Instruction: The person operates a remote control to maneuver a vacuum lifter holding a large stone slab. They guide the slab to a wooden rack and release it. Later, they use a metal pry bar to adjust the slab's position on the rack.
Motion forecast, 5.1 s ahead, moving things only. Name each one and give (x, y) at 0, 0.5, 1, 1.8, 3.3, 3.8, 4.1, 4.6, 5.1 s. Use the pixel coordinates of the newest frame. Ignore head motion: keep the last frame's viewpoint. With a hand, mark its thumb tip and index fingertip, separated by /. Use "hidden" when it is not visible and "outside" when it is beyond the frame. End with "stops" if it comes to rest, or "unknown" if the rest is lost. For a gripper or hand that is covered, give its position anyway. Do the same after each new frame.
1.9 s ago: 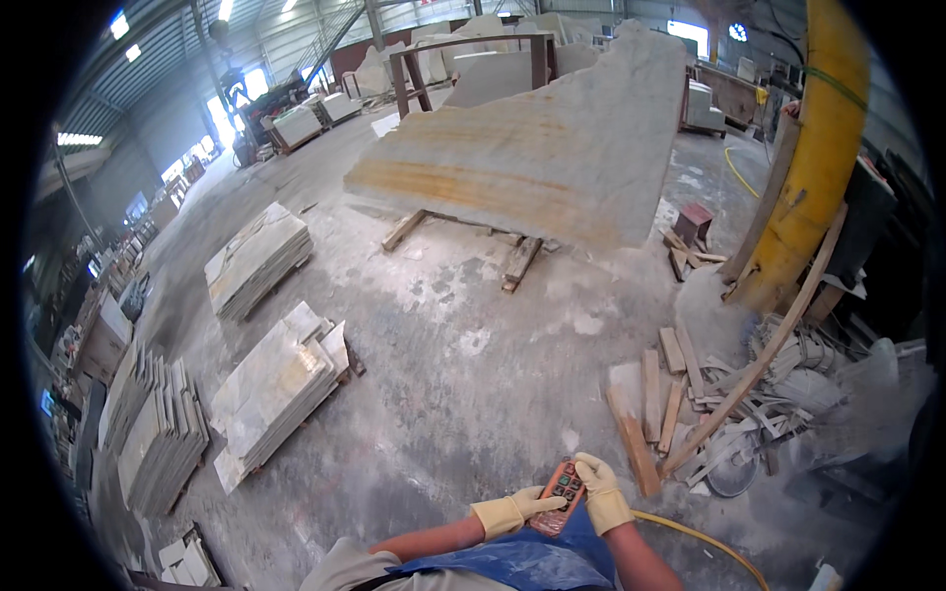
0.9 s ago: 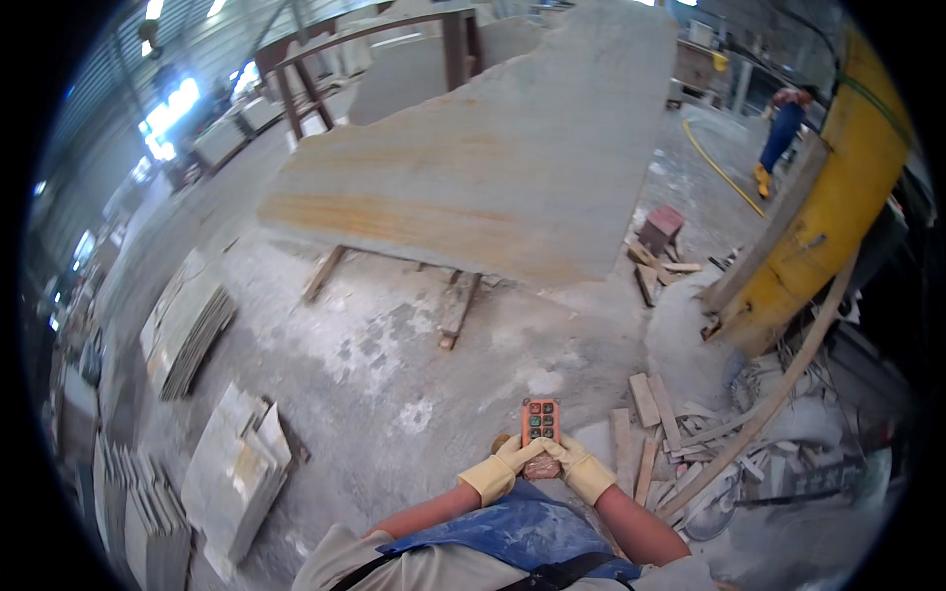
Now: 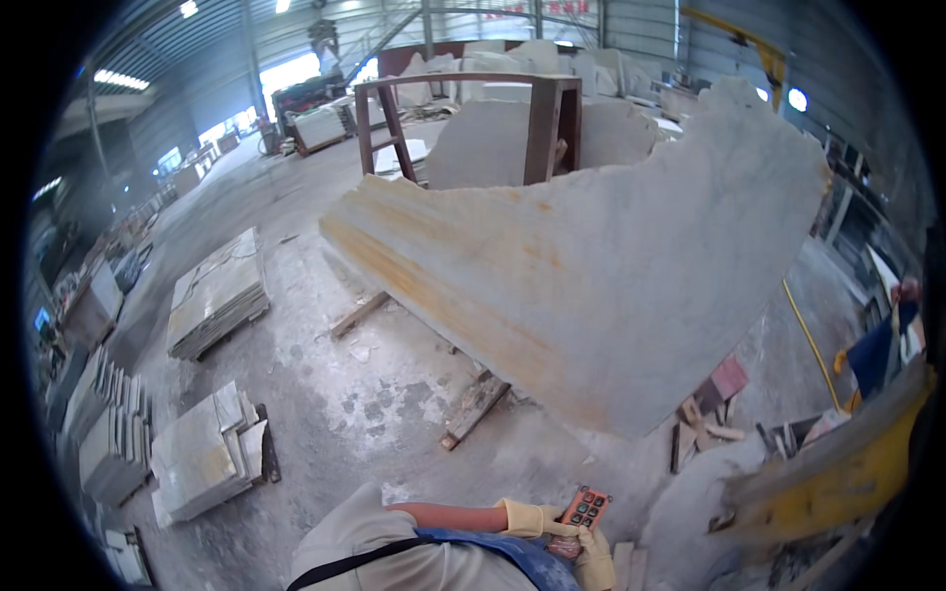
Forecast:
orange remote control: (581, 519) (670, 491) (849, 448) (920, 337) (925, 341) (925, 341) (925, 341) hidden hidden
left hand: (579, 532)/(577, 528) (620, 473)/(623, 465) (558, 437)/(559, 438) (620, 439)/(611, 446) (606, 434)/(604, 433) (616, 524)/(619, 525) (572, 567)/(572, 569) outside outside
right hand: (586, 530)/(581, 519) (682, 491)/(667, 494) (849, 447)/(856, 453) unknown

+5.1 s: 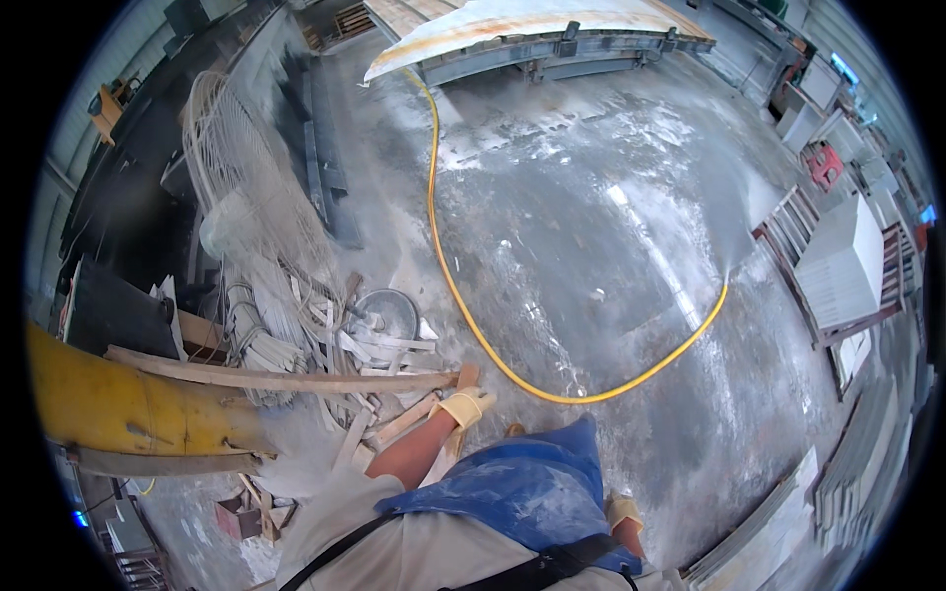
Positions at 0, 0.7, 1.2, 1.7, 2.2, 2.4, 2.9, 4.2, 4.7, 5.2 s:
white rust-streaked stone slab piece: (406, 47) (406, 47) (406, 47) (406, 47) (406, 47) (406, 47) (419, 50) (434, 67) (434, 65) (424, 70)
left hand: (489, 401)/(485, 403) (452, 333)/(454, 330) (434, 261)/(436, 264) (396, 137)/(396, 148) (366, 87)/(367, 96) (360, 68)/(359, 78) (372, 74)/(373, 88) (368, 76)/(367, 87) (368, 77)/(367, 89) (359, 81)/(356, 93)
right hand: (607, 491)/(605, 498) (601, 257)/(608, 265) (565, 208)/(573, 222) (493, 125)/(502, 139) (448, 80)/(451, 91) (433, 68)/(433, 79) (429, 72)/(419, 76) (408, 70)/(416, 65) (411, 83)/(412, 85) (392, 95)/(393, 100)

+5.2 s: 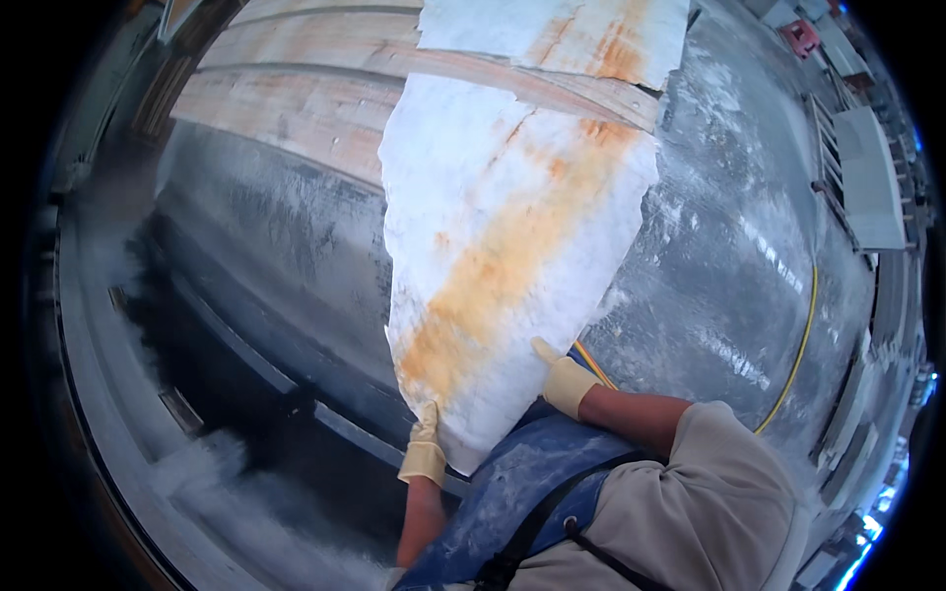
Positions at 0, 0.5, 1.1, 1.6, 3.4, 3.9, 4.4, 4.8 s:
white rust-streaked stone slab piece: (503, 244) (504, 239) (499, 222) (506, 212) (890, 329) (908, 210) (895, 154) (866, 116)
left hand: (429, 403)/(443, 417) (429, 396)/(437, 410) (394, 377)/(393, 383) (396, 296)/(400, 274) (861, 307)/(846, 294) (883, 202)/(870, 192) (869, 119)/(866, 118) (852, 79)/(848, 78)
right hand: (545, 385)/(543, 382) (633, 264)/(631, 258) (635, 224)/(636, 209) (627, 208)/(627, 230) unknown

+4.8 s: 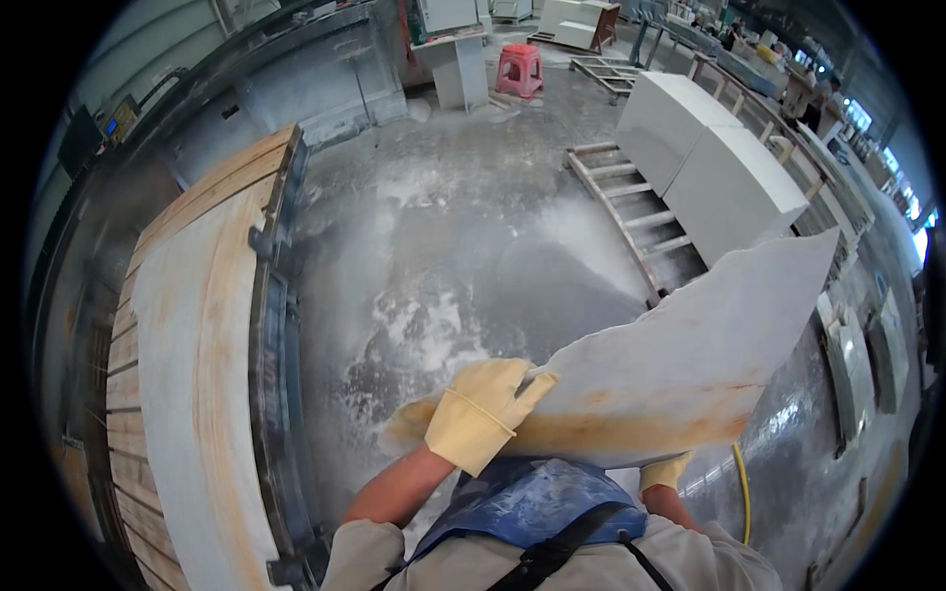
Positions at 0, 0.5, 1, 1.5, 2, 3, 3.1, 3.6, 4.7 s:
white rust-streaked stone slab piece: (650, 377) (635, 246) (591, 148) (584, 106) (592, 78) (608, 43) (607, 40) (596, 26) outside
left hand: (542, 391)/(535, 379) (538, 150)/(530, 158) (508, 71)/(501, 80) (516, 40)/(512, 45) (534, 21)/(531, 25) (577, 7)/(571, 12) (578, 6)/(572, 11) (571, 4)/(564, 10) outside
right hand: (694, 443)/(678, 423) (668, 302)/(657, 291) (629, 176)/(621, 175) (594, 127)/(592, 126) (595, 83)/(595, 85) (604, 45)/(605, 47) (604, 43)/(604, 45) (581, 21)/(580, 22) outside

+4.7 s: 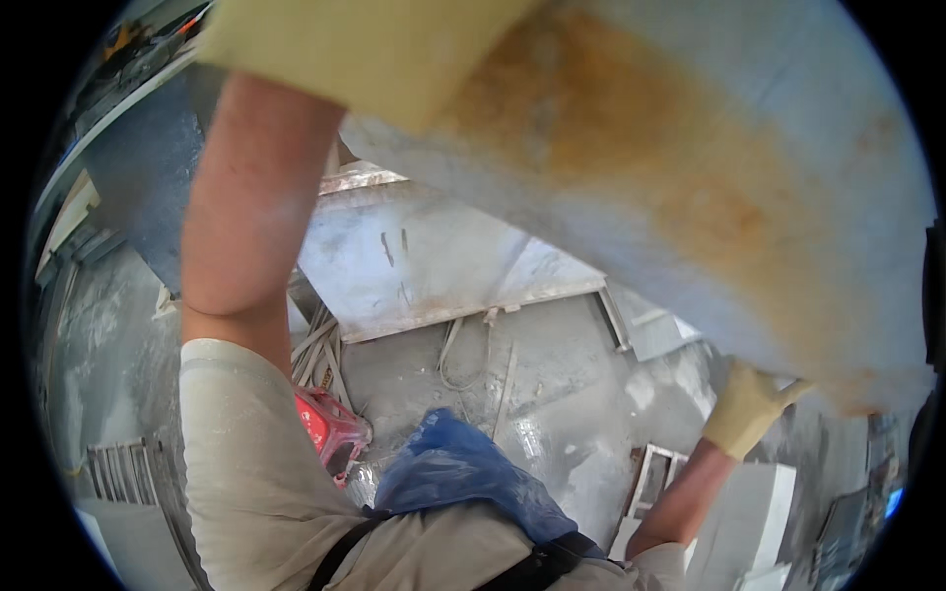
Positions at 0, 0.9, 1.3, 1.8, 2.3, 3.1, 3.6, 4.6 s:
white rust-streaked stone slab piece: (695, 177) (460, 202) (460, 202) (460, 202) hidden hidden hidden hidden
left hand: outside (423, 101)/(403, 95) (428, 152)/(419, 157) (427, 158)/(420, 152) (501, 273)/(490, 263) (467, 534)/(459, 536) (399, 590)/(403, 581) outside
right hand: (733, 351)/(749, 322) (589, 396)/(585, 404) (596, 337)/(596, 351) (576, 335)/(580, 347) (517, 319)/(522, 326) (400, 426)/(410, 417) (348, 449)/(344, 436) (265, 491)/(284, 484)

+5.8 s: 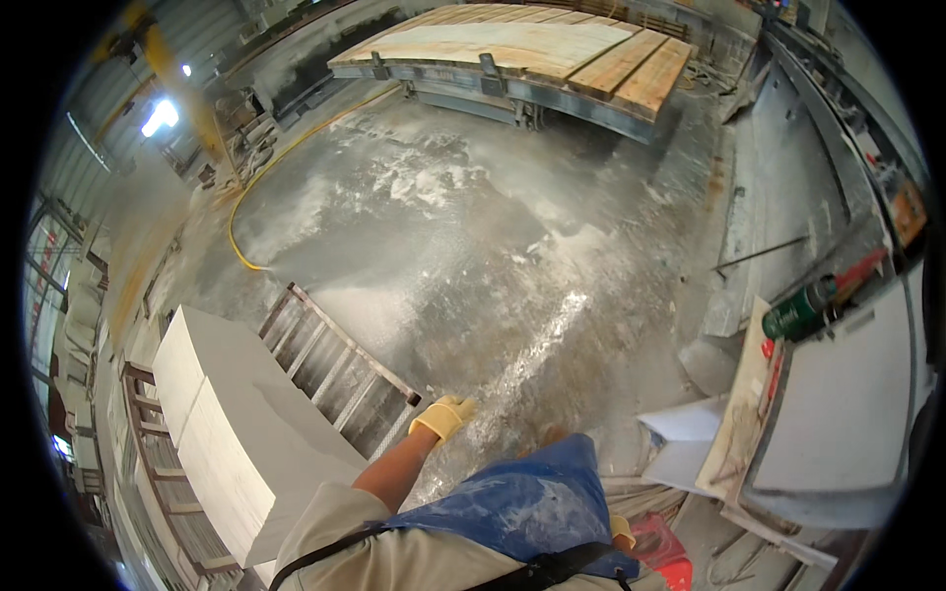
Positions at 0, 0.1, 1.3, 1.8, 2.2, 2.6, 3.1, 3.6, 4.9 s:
long metal pry bar: (761, 253) (761, 253) (761, 253) (761, 253) (761, 253) (761, 253) (755, 259) (727, 195) (587, 68)
left hand: (471, 408)/(467, 412) (481, 378)/(477, 387) (490, 203)/(487, 214) (565, 176)/(556, 188) (604, 172)/(601, 176) (641, 151)/(633, 161) (657, 170)/(650, 181) (664, 179)/(661, 182) (546, 63)/(553, 66)
right hand: (600, 516)/(601, 516) (604, 489)/(603, 488) (604, 350)/(595, 358) (675, 271)/(670, 289) (744, 260)/(738, 266) (787, 269)/(782, 278) (791, 255)/(789, 269) (736, 176)/(733, 185) (595, 41)/(592, 36)

